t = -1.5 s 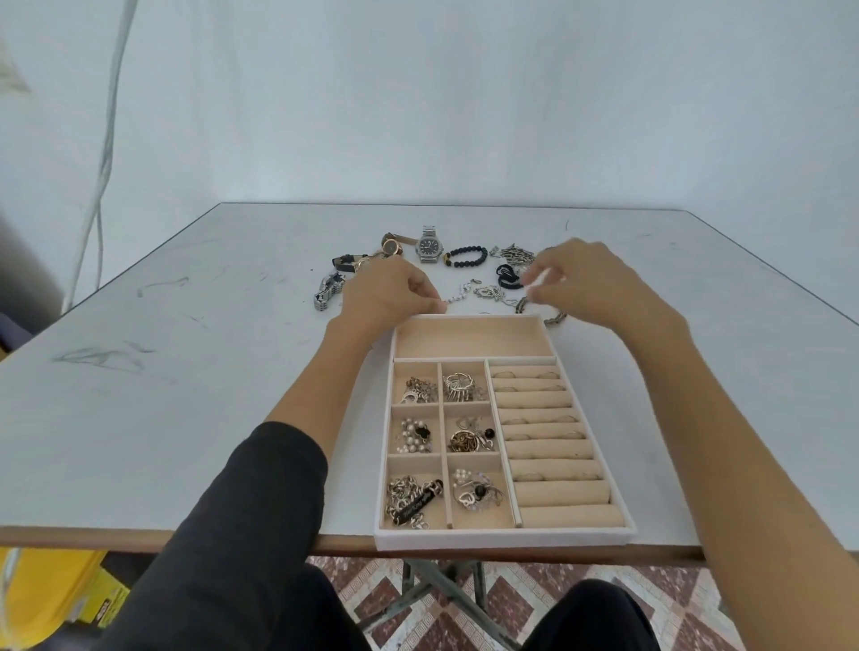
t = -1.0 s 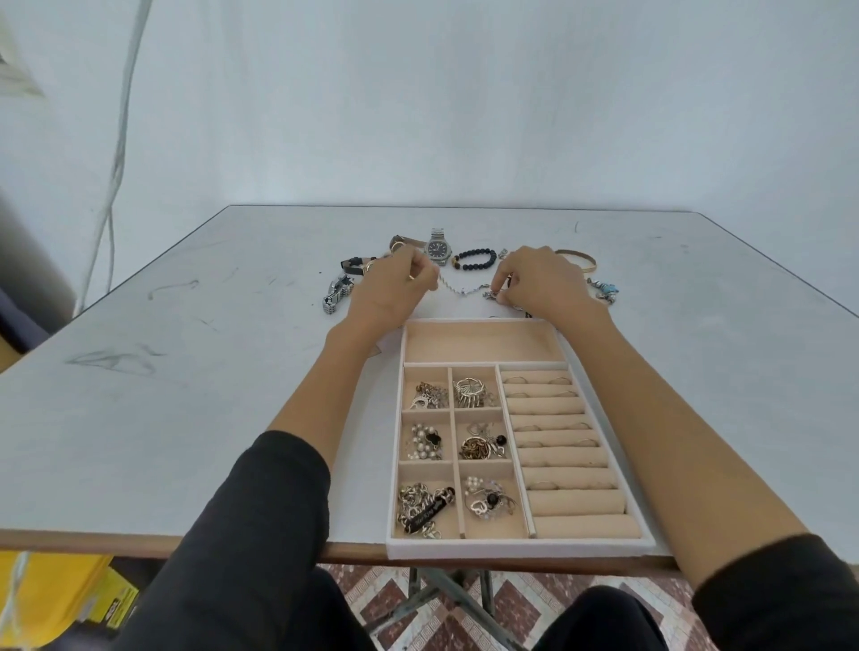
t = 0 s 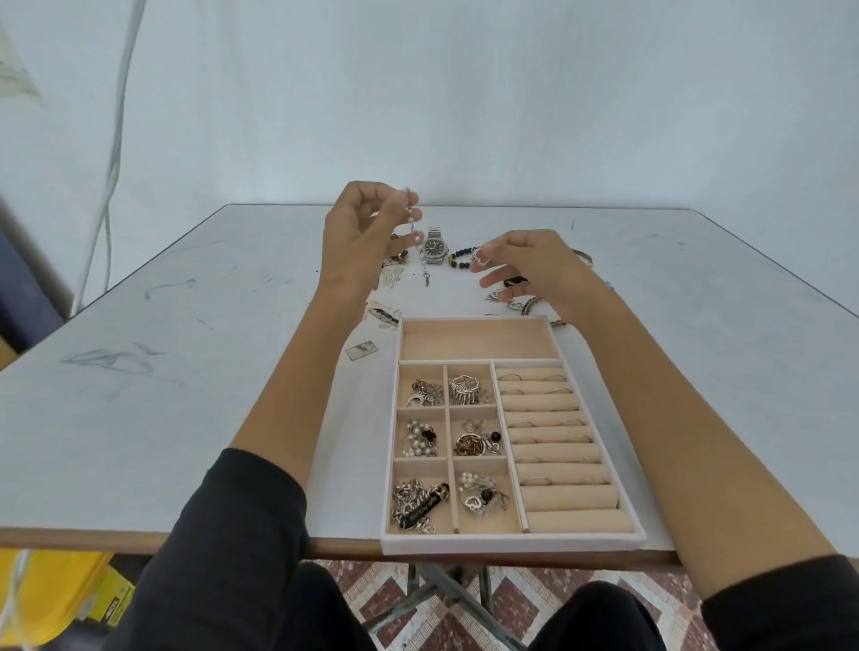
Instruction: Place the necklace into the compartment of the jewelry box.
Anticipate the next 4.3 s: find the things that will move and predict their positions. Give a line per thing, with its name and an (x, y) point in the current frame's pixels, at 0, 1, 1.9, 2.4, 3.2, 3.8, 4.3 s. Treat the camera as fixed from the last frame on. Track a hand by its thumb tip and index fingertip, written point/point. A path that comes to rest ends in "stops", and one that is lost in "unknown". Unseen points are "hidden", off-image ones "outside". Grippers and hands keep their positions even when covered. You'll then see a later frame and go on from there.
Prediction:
pearl chain necklace: (416, 235) (407, 330) (425, 353) (423, 383) (420, 392) stops
silver heart pendant: (479, 258) (483, 295) (484, 299) (484, 302) (480, 318) (440, 410) (419, 506)
left hand: (403, 197)/(399, 203) (415, 293)/(414, 290) (432, 309)/(426, 310) (431, 343)/(426, 344) (402, 349)/(409, 338) (373, 370)/(366, 331) (373, 371)/(367, 332)
right hand: (484, 250)/(478, 261) (493, 282)/(483, 293) (496, 288)/(485, 298) (496, 289)/(485, 299) (488, 307)/(479, 318) (435, 404)/(428, 399) (402, 497)/(395, 499)

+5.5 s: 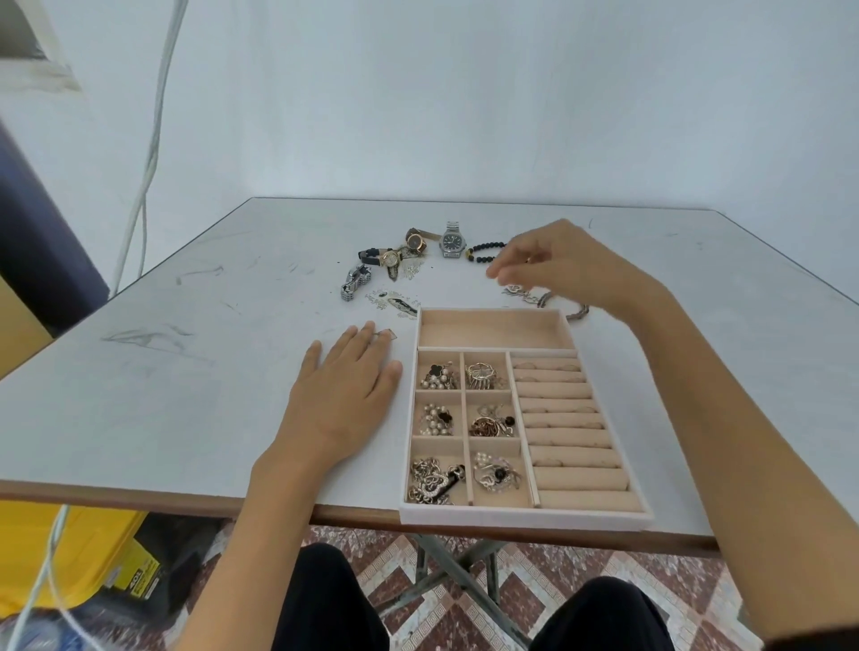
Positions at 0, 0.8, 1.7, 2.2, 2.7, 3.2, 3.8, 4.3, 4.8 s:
silver shell pendant: (515, 290) (515, 290) (513, 292) (505, 278) (477, 287) (440, 372) (437, 414) (434, 419) (441, 419)
silver openwork heart pendant: hidden hidden (503, 271) (445, 256) (415, 260) (409, 262) (411, 262) (415, 267) (423, 268)
left hand: (393, 357)/(387, 320) (491, 280)/(494, 273) (500, 273)/(495, 272) (441, 259)/(442, 261) (412, 266)/(404, 272) (401, 271)/(398, 274) (406, 270)/(401, 272) (408, 274)/(403, 273) (416, 273)/(412, 269)
right hand: (502, 277)/(490, 277) (534, 291)/(517, 279) (525, 289)/(518, 290) (518, 273)/(512, 276) (479, 280)/(476, 281) (448, 360)/(445, 355) (442, 400)/(435, 395) (437, 408)/(428, 402) (466, 342)/(457, 342)

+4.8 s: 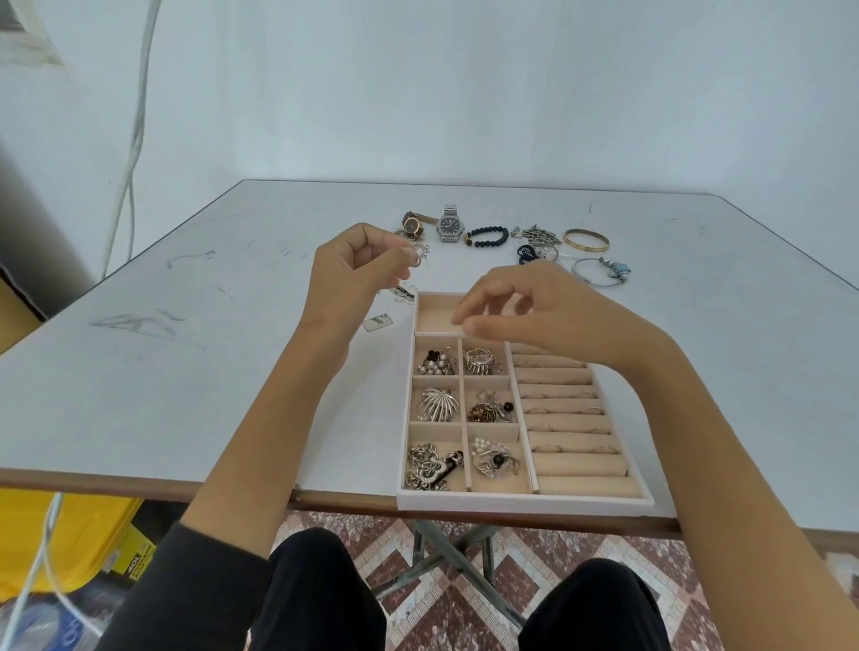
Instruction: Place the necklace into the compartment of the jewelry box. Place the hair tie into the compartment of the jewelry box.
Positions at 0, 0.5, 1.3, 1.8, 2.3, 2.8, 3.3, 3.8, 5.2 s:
silver openwork heart pendant: (420, 251) (454, 283) (498, 468) stops
black hair tie: (528, 254) (528, 254) (528, 254) (528, 254) (528, 254) (528, 254) hidden hidden (501, 249)
left hand: (413, 256)/(409, 252) (448, 279)/(449, 272) (519, 457)/(523, 447) (529, 469)/(531, 448) (521, 417)/(523, 414) (425, 278)/(442, 272) (463, 254)/(461, 273) (476, 286)/(483, 281) (493, 254)/(483, 258)
right hand: (464, 327)/(455, 327) (617, 362)/(587, 321) (596, 366)/(575, 329) (595, 367)/(575, 329) (596, 365)/(575, 329) (594, 356)/(572, 342) (519, 290)/(513, 274) (519, 291)/(514, 281) (567, 247)/(560, 234)

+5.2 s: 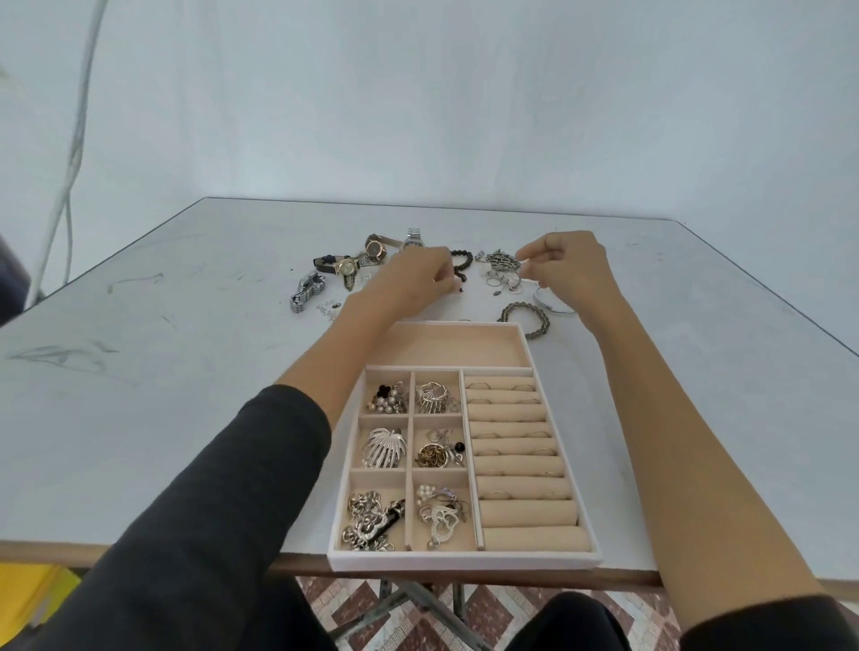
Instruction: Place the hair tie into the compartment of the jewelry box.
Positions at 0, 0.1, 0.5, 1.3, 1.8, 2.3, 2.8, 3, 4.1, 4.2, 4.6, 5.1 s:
black hair tie: (459, 276) (432, 283) (402, 274) (387, 282) (392, 289) (396, 292) (388, 361) (366, 397) (385, 445) stops
left hand: (453, 280)/(443, 284) (443, 268)/(432, 274) (391, 265)/(401, 255) (388, 275)/(392, 247) (394, 282)/(398, 253) (392, 285)/(402, 254) (386, 348)/(394, 324) (370, 374)/(379, 347) (393, 441)/(416, 419) (392, 443)/(409, 420) (404, 446)/(395, 458) (398, 448)/(407, 432)
right hand: (526, 275)/(520, 261) (521, 277)/(510, 267) (484, 297)/(477, 289) (436, 375)/(421, 353) (419, 402)/(416, 391) (557, 381)/(536, 346) (556, 401)/(541, 364) stops

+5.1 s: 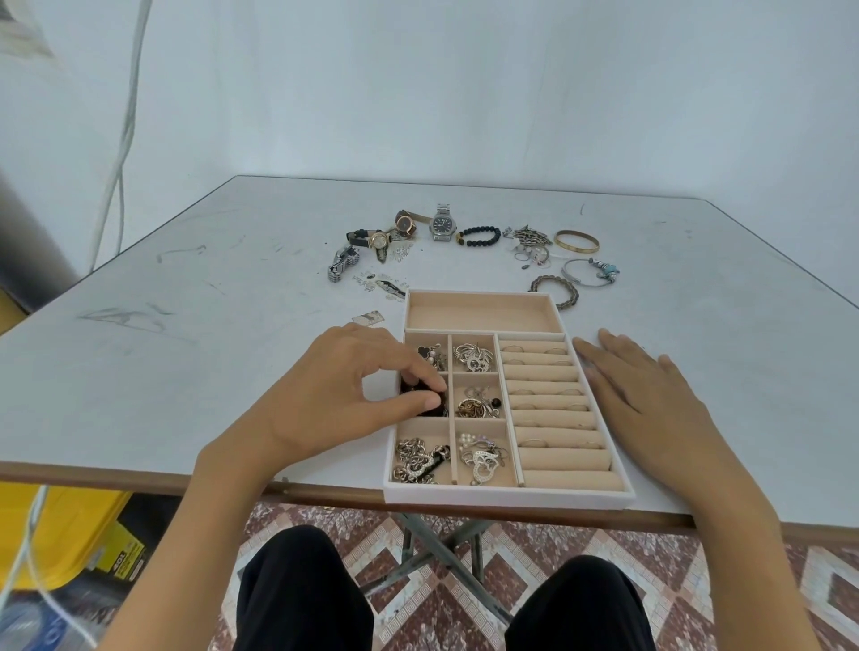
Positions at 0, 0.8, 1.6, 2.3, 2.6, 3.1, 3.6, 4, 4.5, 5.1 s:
thin silver ring: hidden hidden hidden (490, 292) (492, 291) (474, 261) (438, 269) (440, 337) (436, 344) (439, 350)
thin silver ring: hidden hidden hidden (520, 259) (519, 264) (513, 252) (535, 287) (591, 418) (599, 465) (600, 461)
left hand: (445, 396)/(450, 385) (437, 360)/(442, 363) (482, 286)/(500, 282) (488, 290)/(484, 289) (492, 292)/(485, 285) (480, 267)/(472, 254) (443, 267)/(430, 261) (444, 338)/(431, 330) (439, 341)/(428, 338) (441, 347)/(432, 343)
right hand: (588, 364)/(572, 331) (586, 361)/(568, 334) (551, 245)/(523, 244) (521, 263)/(522, 256) (517, 269)/(531, 259) (521, 258)/(521, 247) (532, 287)/(542, 278) (597, 417)/(601, 406) (598, 462)/(609, 459) (600, 442)/(603, 434)

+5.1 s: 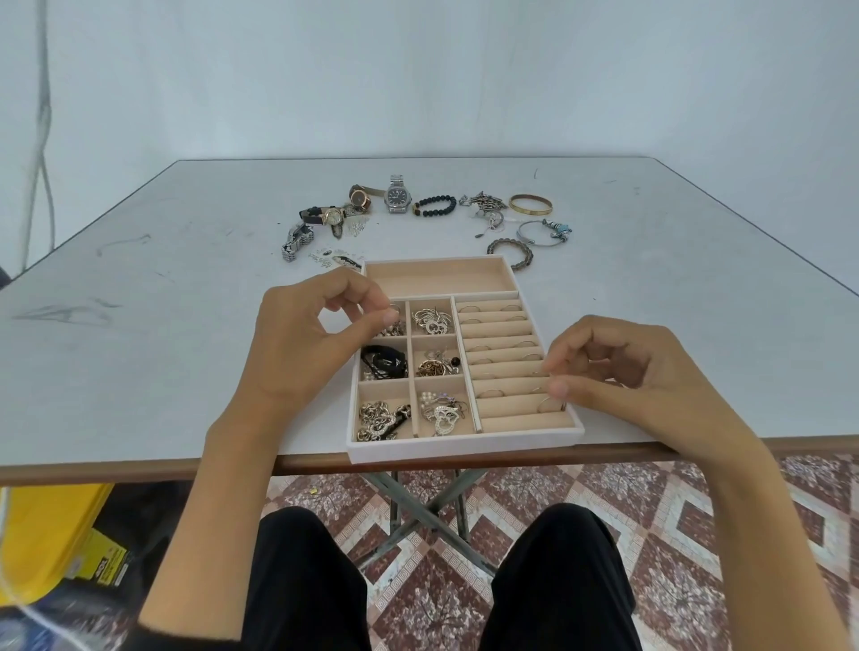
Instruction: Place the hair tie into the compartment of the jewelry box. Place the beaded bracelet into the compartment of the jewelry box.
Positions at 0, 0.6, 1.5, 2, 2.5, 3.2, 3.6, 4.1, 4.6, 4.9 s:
thin silver ring: (395, 314) (394, 316) (394, 318) (449, 354) (505, 405) (503, 411) stops
left hand: (396, 311)/(387, 308) (398, 316)/(387, 312) (399, 318)/(390, 313) (454, 356)/(449, 347) (525, 403)/(512, 400) (511, 409)/(520, 407) (507, 408)/(514, 409) (503, 407)/(517, 412) (457, 327)/(470, 327) (383, 229)/(392, 228)
right hand: (550, 384)/(552, 376) (545, 392)/(553, 380) (555, 357)/(553, 355) (556, 343)/(542, 301) stops

